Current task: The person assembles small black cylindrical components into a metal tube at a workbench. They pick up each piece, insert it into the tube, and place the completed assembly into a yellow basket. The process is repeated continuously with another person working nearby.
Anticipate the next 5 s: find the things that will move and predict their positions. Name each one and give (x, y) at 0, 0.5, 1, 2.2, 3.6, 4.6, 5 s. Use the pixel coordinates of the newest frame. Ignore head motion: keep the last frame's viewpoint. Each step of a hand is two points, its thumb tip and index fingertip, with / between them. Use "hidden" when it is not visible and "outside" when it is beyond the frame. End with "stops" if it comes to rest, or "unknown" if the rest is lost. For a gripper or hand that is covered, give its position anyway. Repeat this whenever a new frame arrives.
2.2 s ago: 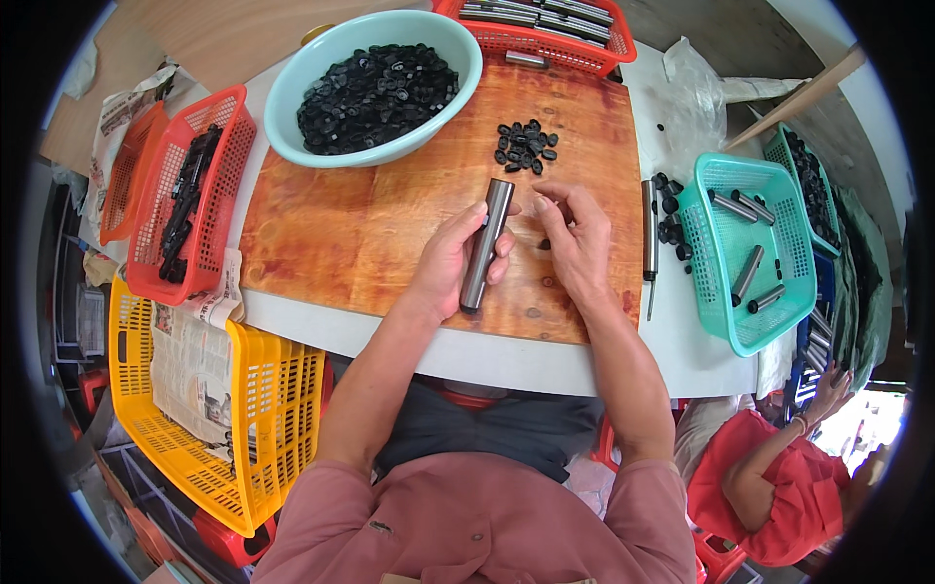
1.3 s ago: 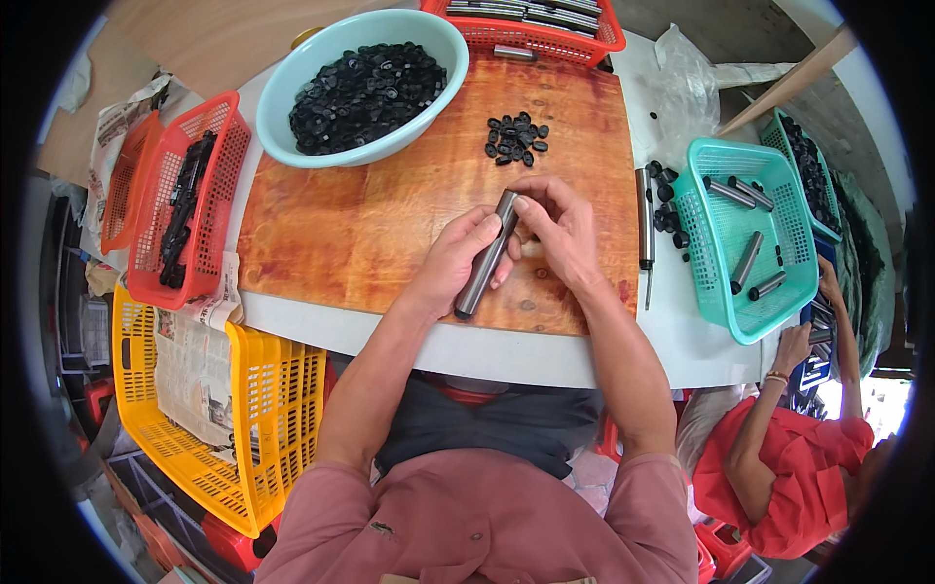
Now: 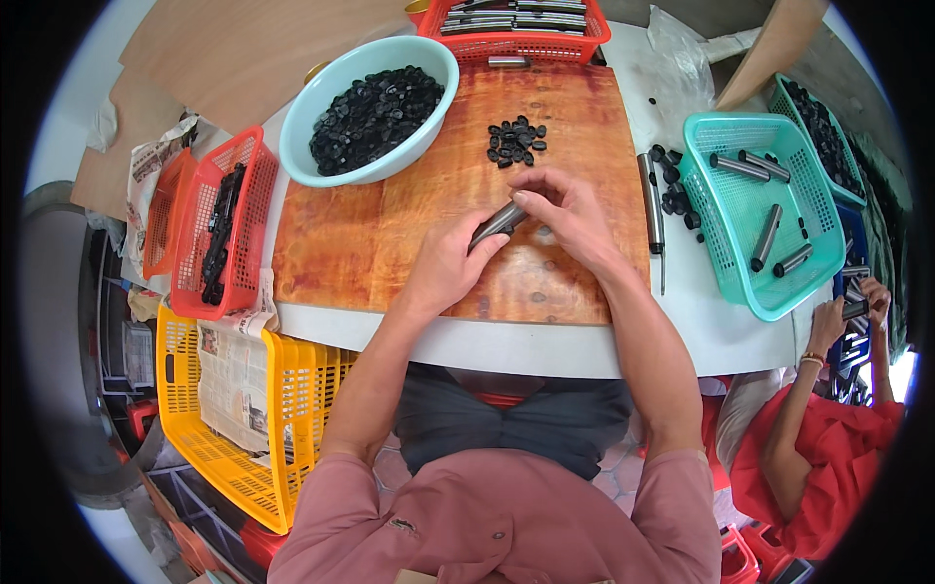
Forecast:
metal tube with black end: (489, 231) (493, 225) (497, 231) (499, 239) (491, 215) (464, 243) (465, 243)
left hand: (501, 238)/(493, 218) (502, 236)/(500, 212) (507, 237)/(502, 218) (511, 247)/(505, 225) (502, 224)/(491, 210) (443, 216)/(465, 217) (446, 215)/(468, 214)
right hand: (517, 198)/(512, 184) (525, 213)/(517, 198) (526, 209)/(520, 195) (502, 168)/(514, 172) (526, 157)/(522, 163) (525, 207)/(526, 200) (531, 228)/(530, 210)

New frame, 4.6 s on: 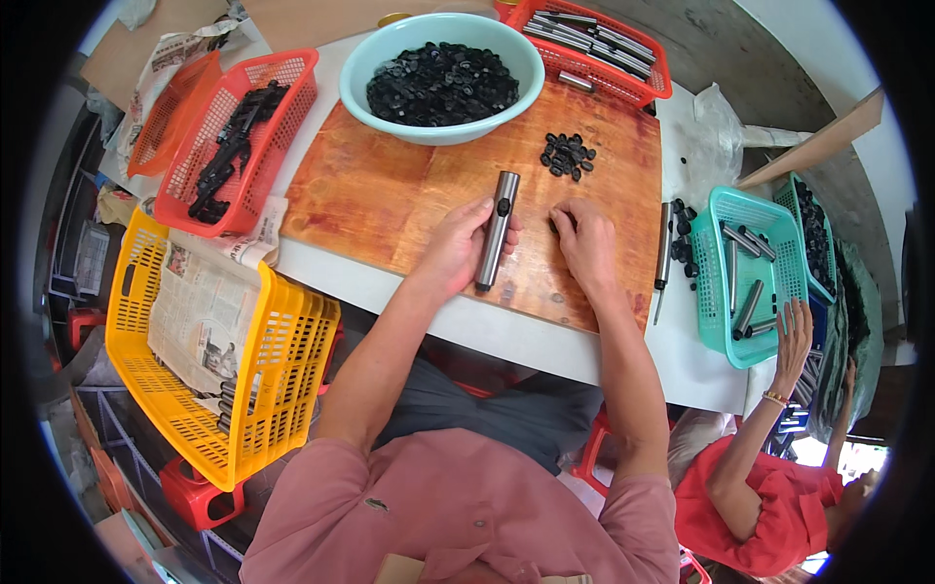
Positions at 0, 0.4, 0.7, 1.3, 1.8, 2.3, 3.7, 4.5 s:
metal tube with black end: (497, 231) (499, 231) (505, 234) (506, 241) (497, 246) (502, 250) (537, 245) (535, 254)
small black oval button: (552, 223) (554, 225) (538, 216) (525, 221) (514, 222) hidden hidden hidden
left hand: (484, 200)/(505, 208) (488, 200)/(509, 205) (498, 205)/(518, 200) (507, 214)/(524, 207) (504, 212)/(525, 221) (516, 222)/(532, 224) (541, 254)/(539, 236) (545, 261)/(539, 244)
right hand: (556, 215)/(558, 210) (557, 236)/(559, 220) (535, 231)/(545, 212) (522, 231)/(531, 215) (515, 236)/(521, 211) (548, 210)/(552, 196) (564, 212)/(562, 213) (548, 197)/(558, 199)

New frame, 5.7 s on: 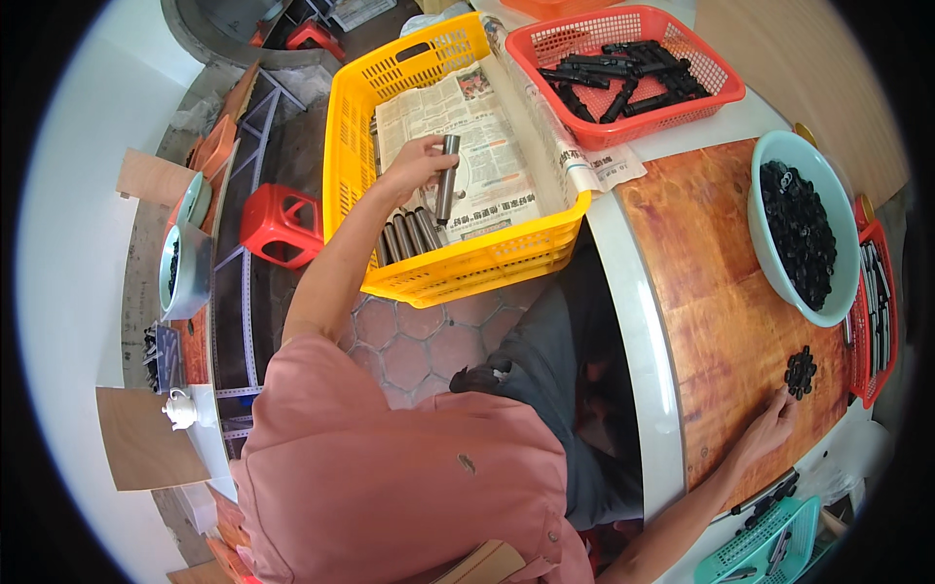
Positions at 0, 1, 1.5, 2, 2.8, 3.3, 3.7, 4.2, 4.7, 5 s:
metal tube with black end: (447, 178) (445, 218) hidden hidden hidden hidden hidden hidden hidden hidden
metal tube with black end: (765, 491) (765, 491) (765, 491) (764, 478) (760, 455) (751, 380) (749, 384) (749, 386) stops
left hand: (456, 158)/(453, 144) (453, 259)/(464, 251) (446, 231)/(455, 224) (451, 165)/(462, 157) (750, 450)/(766, 438) (757, 361)/(760, 373) (752, 370)/(759, 377) (753, 369)/(761, 377) (753, 377)/(757, 381) (753, 377)/(758, 380)
right hand: (787, 388)/(779, 393) (779, 394)/(774, 399) (771, 386)/(769, 389) (775, 475)/(778, 477) (739, 460)/(759, 468) (789, 404)/(799, 400) (778, 400)/(784, 399) (773, 388)/(777, 386) (765, 397)/(774, 394) (761, 398)/(771, 395)

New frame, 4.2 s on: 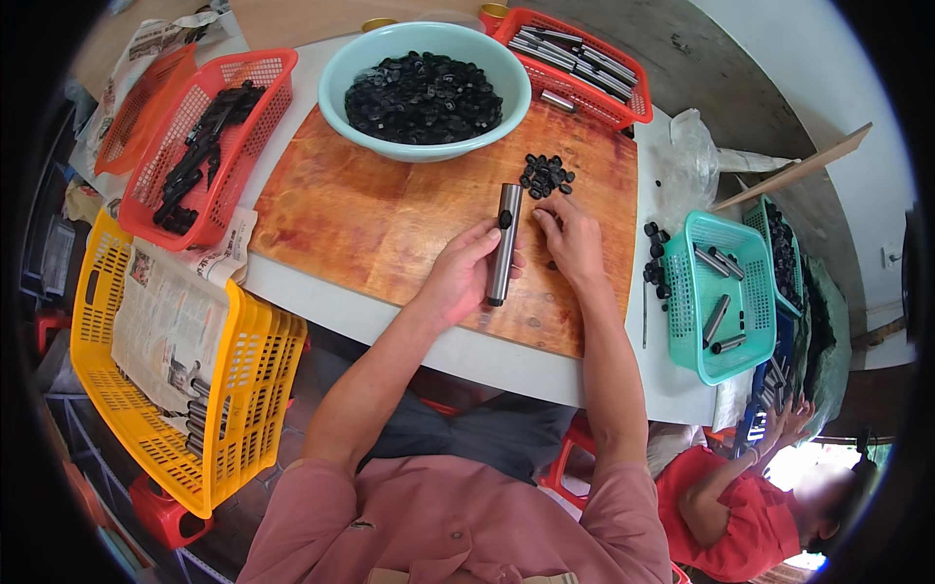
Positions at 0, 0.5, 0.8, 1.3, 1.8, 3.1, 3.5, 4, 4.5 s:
metal tube with black end: (504, 244) (507, 250) (506, 250) (508, 252) (506, 255) (507, 284) (528, 256) (526, 267) (521, 266)
small black oval button: (535, 213) (541, 222) (538, 219) (520, 225) (518, 231) hidden hidden hidden hidden
left hand: (493, 229)/(510, 224) (500, 234)/(512, 229) (501, 234)/(512, 229) (506, 239)/(520, 222) (503, 231)/(519, 222) (527, 259)/(535, 264) (522, 270)/(532, 244) (524, 277)/(535, 255) (525, 277)/(521, 263)
right hand: (540, 214)/(542, 208) (542, 226)/(549, 214) (540, 230)/(548, 217) (524, 238)/(529, 218) (522, 243)/(525, 224) (532, 230)/(531, 226) (550, 256)/(548, 241) (546, 271)/(550, 260) (538, 223)/(543, 228)

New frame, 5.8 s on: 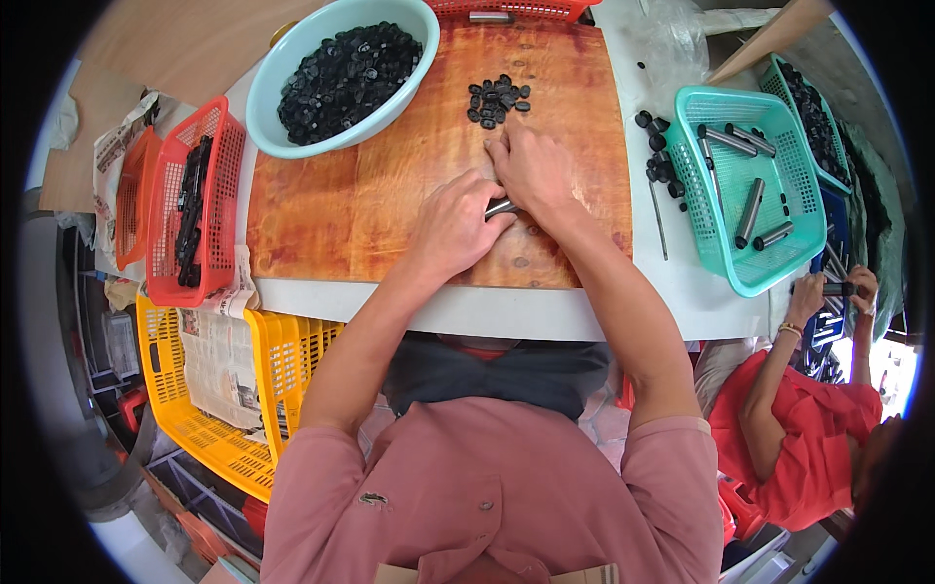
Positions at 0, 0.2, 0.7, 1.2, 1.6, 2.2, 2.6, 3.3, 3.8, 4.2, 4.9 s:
metal tube with black end: (489, 209) (489, 222) (495, 215) (458, 209) (466, 211) (484, 196) (486, 207) (485, 221) stops
small black oval button: hidden hidden hidden hidden hidden (534, 157) (525, 172) (502, 190) (507, 190) (510, 182) hidden
left hand: (509, 218)/(497, 199) (506, 228)/(496, 211) (509, 222)/(500, 202) (444, 172)/(471, 175) (456, 180)/(480, 183) (470, 164)/(498, 164) (476, 174)/(505, 174) (487, 188)/(514, 179) (497, 184)/(514, 180) (493, 181)/(511, 175) (500, 185)/(512, 180)
right hand: (492, 140)/(511, 144) (492, 153)/(508, 157) (500, 137)/(512, 147) (521, 126)/(517, 140) (524, 158)/(530, 140) (540, 160)/(547, 152) (535, 182)/(538, 170) (530, 192)/(503, 178) (520, 192)/(505, 177) (516, 190)/(509, 175) (512, 190)/(504, 176)

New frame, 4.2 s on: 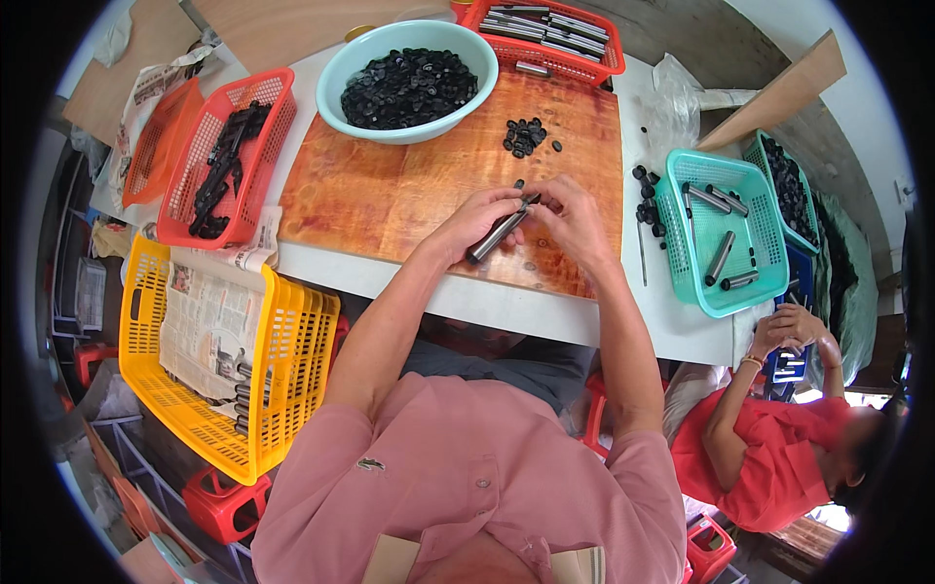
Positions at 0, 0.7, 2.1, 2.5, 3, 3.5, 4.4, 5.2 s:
metal tube with black end: (500, 231) (500, 232) (506, 224) (506, 226) (509, 227) (510, 235) (517, 237) (515, 244)
left hand: (515, 198)/(527, 198) (521, 202)/(528, 202) (518, 233)/(529, 207) (518, 237)/(526, 216) (518, 237)/(512, 222) (520, 244)/(515, 230) stops
right hand: (534, 207)/(530, 194) (531, 206)/(526, 194) (539, 217)/(534, 201) (540, 227)/(537, 214) (523, 186)/(530, 189) (529, 177)/(534, 180) (531, 171)/(535, 179) (528, 179)/(535, 182)

